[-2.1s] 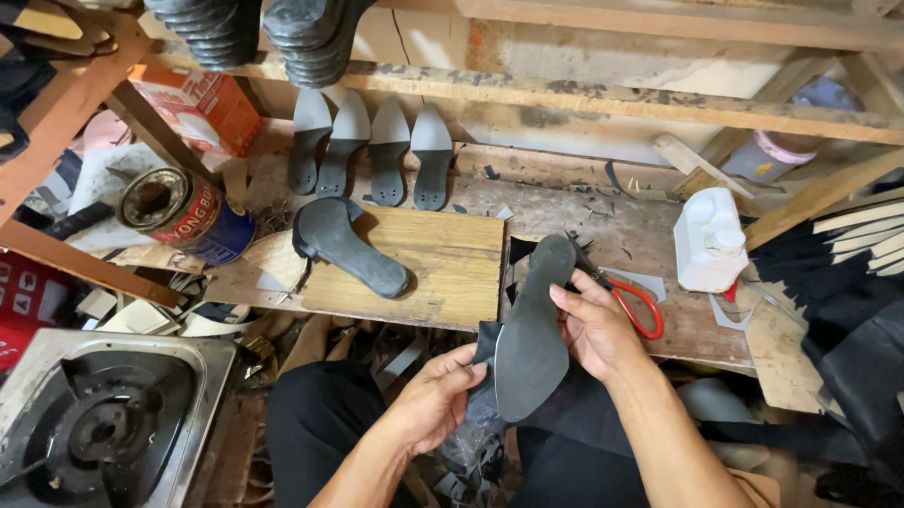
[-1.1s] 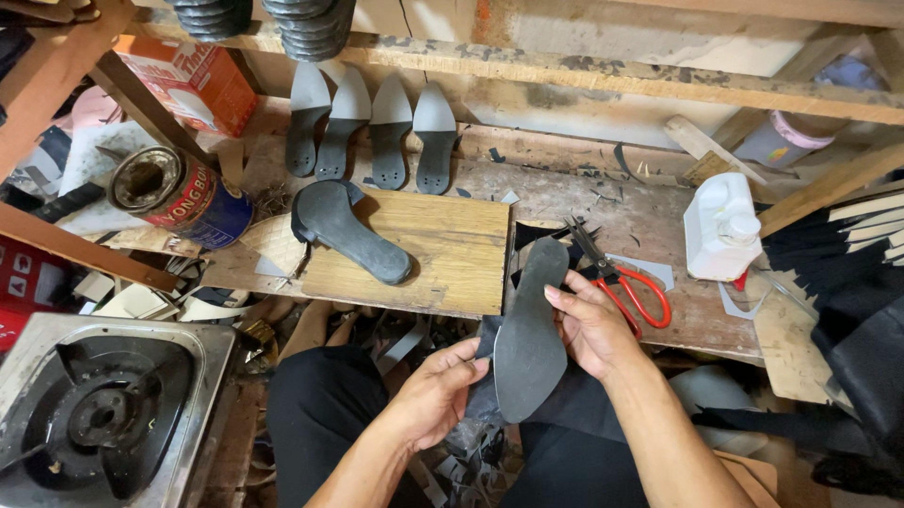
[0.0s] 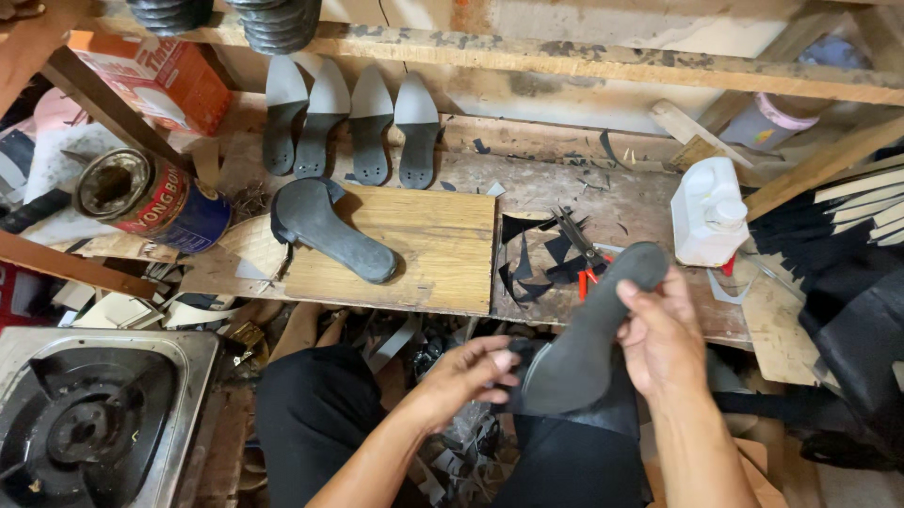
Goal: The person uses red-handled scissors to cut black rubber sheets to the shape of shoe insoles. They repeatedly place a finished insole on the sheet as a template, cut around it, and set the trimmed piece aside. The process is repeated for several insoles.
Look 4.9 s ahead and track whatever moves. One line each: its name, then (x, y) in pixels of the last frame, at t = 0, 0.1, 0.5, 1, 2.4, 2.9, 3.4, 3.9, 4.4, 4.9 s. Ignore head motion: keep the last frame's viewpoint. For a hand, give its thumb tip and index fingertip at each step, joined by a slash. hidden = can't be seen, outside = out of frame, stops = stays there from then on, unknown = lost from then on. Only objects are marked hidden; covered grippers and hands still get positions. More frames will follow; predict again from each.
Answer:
dark grey shoe insole: (590, 336) (610, 339) (670, 318) (556, 418) (529, 377) (469, 374) (465, 377) stops
black rubber sheet: (586, 402) (586, 402) (568, 388) (535, 366) (559, 349) (555, 352) (540, 347) (534, 348) stops
left hand: (503, 360)/(503, 341) (486, 348)/(487, 342) (510, 362)/(520, 374) (490, 371)/(498, 365) (453, 298)/(473, 297) (434, 303)/(460, 309) (432, 305)/(460, 310) (426, 301)/(460, 314) (433, 307)/(462, 312) (433, 309)/(459, 311)
right hand: (628, 290)/(642, 265) (649, 291)/(662, 270) (771, 355)/(799, 309) (550, 464)/(556, 416) (520, 414)/(530, 375) (465, 409)/(467, 376) (465, 417)/(467, 386) stops

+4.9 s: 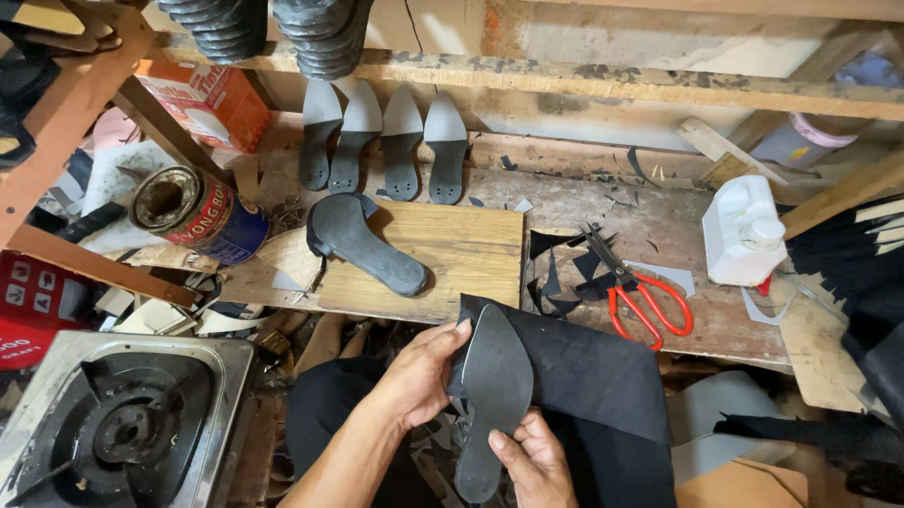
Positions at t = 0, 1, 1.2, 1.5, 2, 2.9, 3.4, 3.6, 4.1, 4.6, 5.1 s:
dark grey shoe insole: (494, 398) (491, 408) (483, 403) (484, 408) (488, 383) (488, 387) (494, 401) (487, 401) (488, 401) (486, 405) (479, 407)
black rubber sheet: (572, 367) (580, 382) (577, 377) (586, 392) (606, 393) (609, 384) (624, 386) (610, 381) stops
red-handled scissors: (629, 282) (629, 282) (629, 282) (629, 282) (625, 282) (560, 484) (540, 466) (537, 466) (544, 467) (540, 466) (536, 457)
left hand: (465, 325)/(490, 328) (494, 384)/(500, 360) (489, 378)/(494, 353) (486, 382)/(492, 356) (491, 361)/(498, 330) (491, 362)/(497, 333) (495, 373)/(502, 341) (488, 374)/(495, 344) (490, 375)/(497, 344) (487, 379)/(495, 345) (478, 384)/(486, 353)
right hand: (495, 436)/(492, 406) (528, 424)/(525, 402) (502, 442)/(505, 430) (639, 327)/(654, 310) (626, 312)/(657, 283) (562, 481)/(549, 463) (509, 470)/(506, 464) (503, 462)/(504, 458) (501, 481)/(525, 465) (492, 492)/(521, 456) (540, 467)/(505, 489)

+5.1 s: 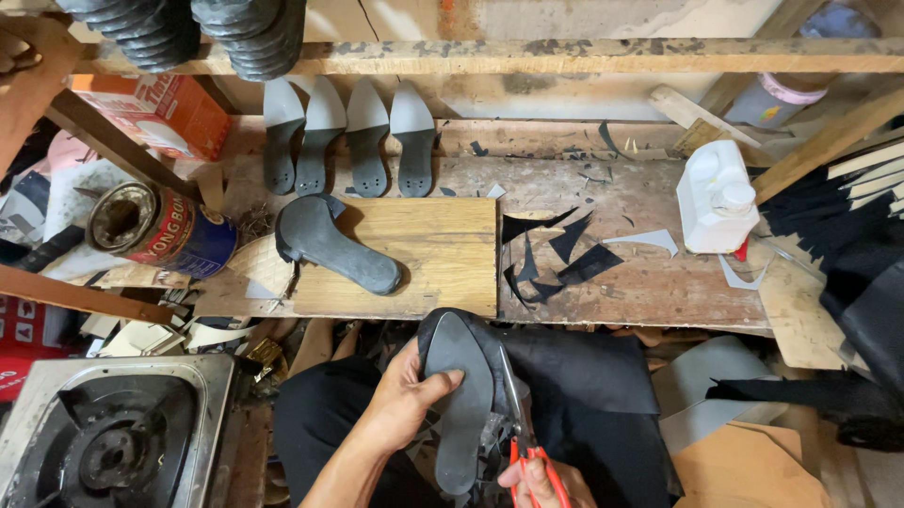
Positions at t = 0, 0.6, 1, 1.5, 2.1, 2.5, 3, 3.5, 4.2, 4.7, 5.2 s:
dark grey shoe insole: (460, 398) (450, 400) (443, 399) (438, 407) (442, 373) (441, 371) (458, 364) (507, 380) (504, 429) (510, 427) (447, 373)
black rubber sheet: (558, 370) (566, 370) (567, 371) (587, 384) stops
red-handled scissors: (524, 440) (514, 422) (505, 419) (507, 400) (510, 408) (545, 366) (587, 262) (596, 265) stops
left hand: (458, 375)/(465, 343) (450, 377)/(457, 340) (440, 379)/(447, 341) (435, 388)/(443, 347) (436, 349)/(441, 318) (435, 344)/(440, 314) (445, 332)/(451, 308) (479, 349)/(457, 308) (491, 395)/(491, 392) (504, 386)/(502, 386) (451, 355)/(461, 341)
right hand: (529, 450)/(498, 473) (534, 433)/(497, 460) (529, 419)/(492, 448) (523, 417)/(500, 451) (517, 439)/(501, 441) (533, 394)/(546, 394) (576, 297)/(600, 273) (521, 385)/(501, 363) (511, 389)/(518, 355) (535, 385)/(527, 370) (490, 326)/(485, 283)

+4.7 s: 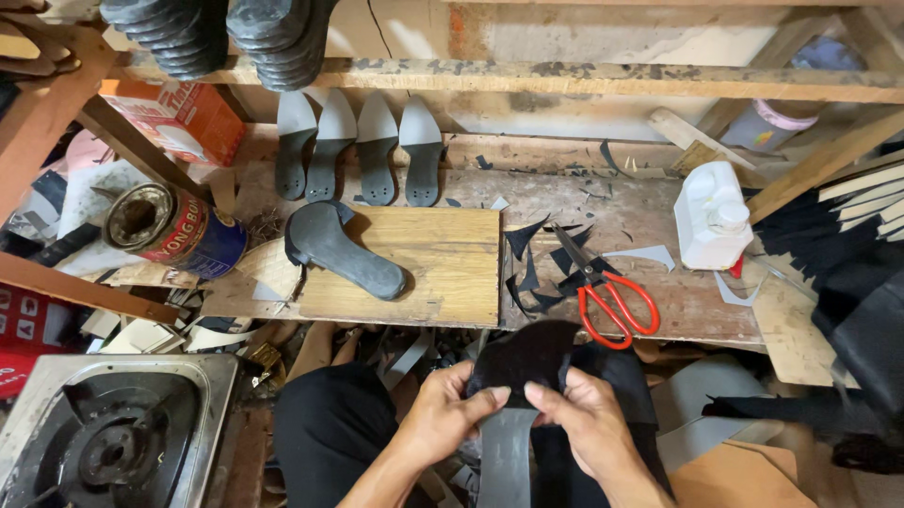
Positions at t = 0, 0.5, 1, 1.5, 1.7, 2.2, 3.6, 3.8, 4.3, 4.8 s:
dark grey shoe insole: (508, 435) (448, 380) (441, 366) (442, 347) (439, 351) (454, 378) (450, 367) (450, 365) (432, 364) (455, 369)
red-handled scissors: (595, 277) (595, 277) (595, 277) (595, 277) (595, 277) (595, 277) (596, 280) (593, 278) (607, 312) (527, 412)
left hand: (504, 393)/(502, 393) (452, 362)/(462, 348) (444, 334)/(451, 324) (450, 337)/(459, 331) (445, 340)/(454, 330) (439, 346)/(437, 333) (429, 361)/(446, 358) (429, 351)/(446, 350) (411, 341)/(423, 324) (436, 344)/(448, 326)
right hand: (534, 394)/(527, 379) (493, 332)/(488, 291) (402, 322)/(386, 277) (412, 237)/(415, 207) (427, 206)/(440, 171) (462, 343)/(471, 296) (626, 307)/(646, 285) (616, 319)/(639, 287) (617, 372)/(614, 337) (536, 442)/(520, 438)

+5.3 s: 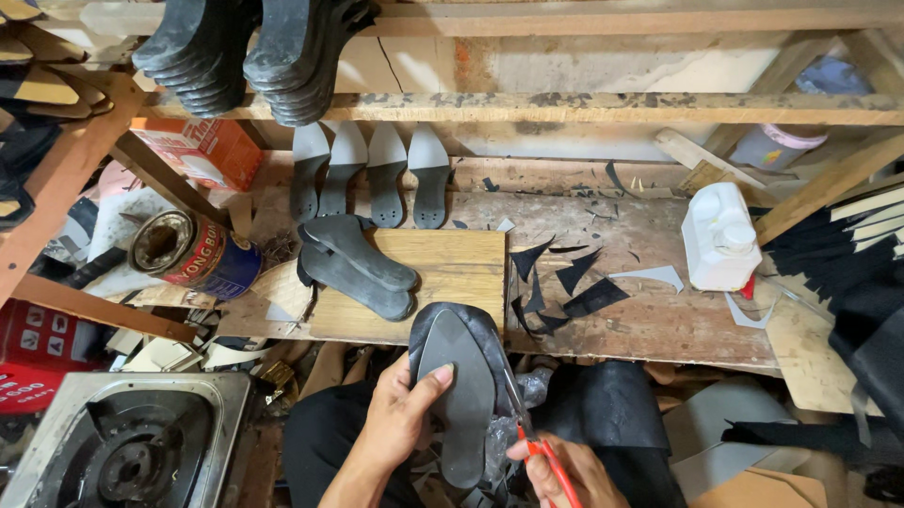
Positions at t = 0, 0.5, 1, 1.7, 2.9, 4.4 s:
dark grey shoe insole: (460, 395) (462, 396) (454, 397) (460, 403) (454, 415) (435, 402)
red-handled scissors: (528, 429) (531, 432) (535, 438) (526, 428) (523, 416) (565, 357)
left hand: (445, 372)/(460, 359) (448, 372)/(461, 358) (444, 374)/(454, 356) (456, 385)/(466, 364) (456, 402)/(465, 384) (491, 449)/(490, 385)
right hand: (539, 462)/(520, 457) (537, 458)/(524, 459) (539, 474)/(533, 478) (536, 456)/(517, 456) (531, 438)/(513, 448) (527, 380)/(531, 379)

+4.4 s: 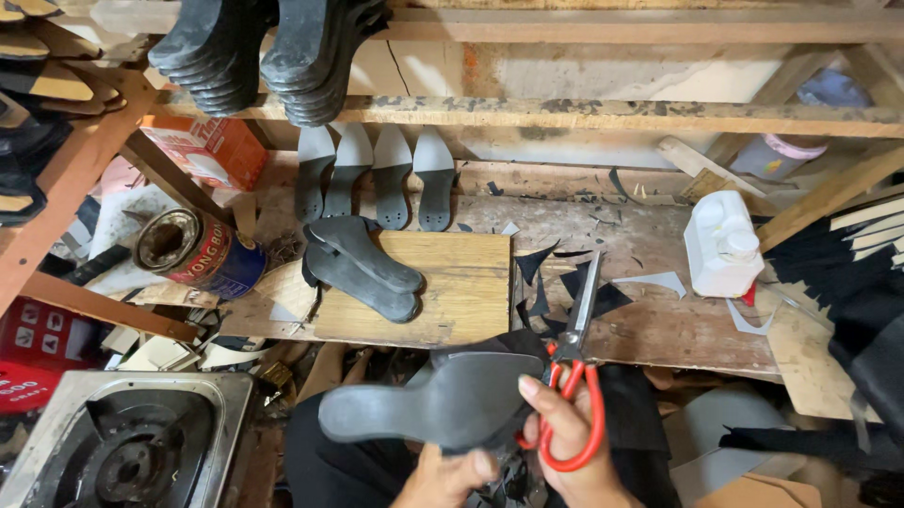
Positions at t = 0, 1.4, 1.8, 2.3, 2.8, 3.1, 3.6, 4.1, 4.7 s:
dark grey shoe insole: (441, 405) (416, 354) (414, 356) (425, 360) (432, 363) (425, 364) (433, 367) (439, 368) (443, 376)
red-handled scissors: (571, 361) (534, 440) (536, 448) (539, 438) (540, 437) (551, 421) (603, 339) (543, 416) (582, 369)
left hand: (497, 452)/(495, 388) (429, 369)/(434, 345) (434, 374)/(442, 352) (446, 385)/(453, 361) (459, 403)/(465, 382) (451, 400)/(459, 382) (470, 422)/(469, 390) (475, 429)/(477, 404) (476, 445)/(483, 423)
right hand: (532, 384)/(537, 383) (538, 471)/(533, 477) (542, 485)/(539, 482) (540, 460)/(539, 468) (542, 466)/(542, 475) (548, 446)/(549, 461) (588, 364)/(602, 367) (551, 460)/(556, 429) (572, 394)/(598, 401)

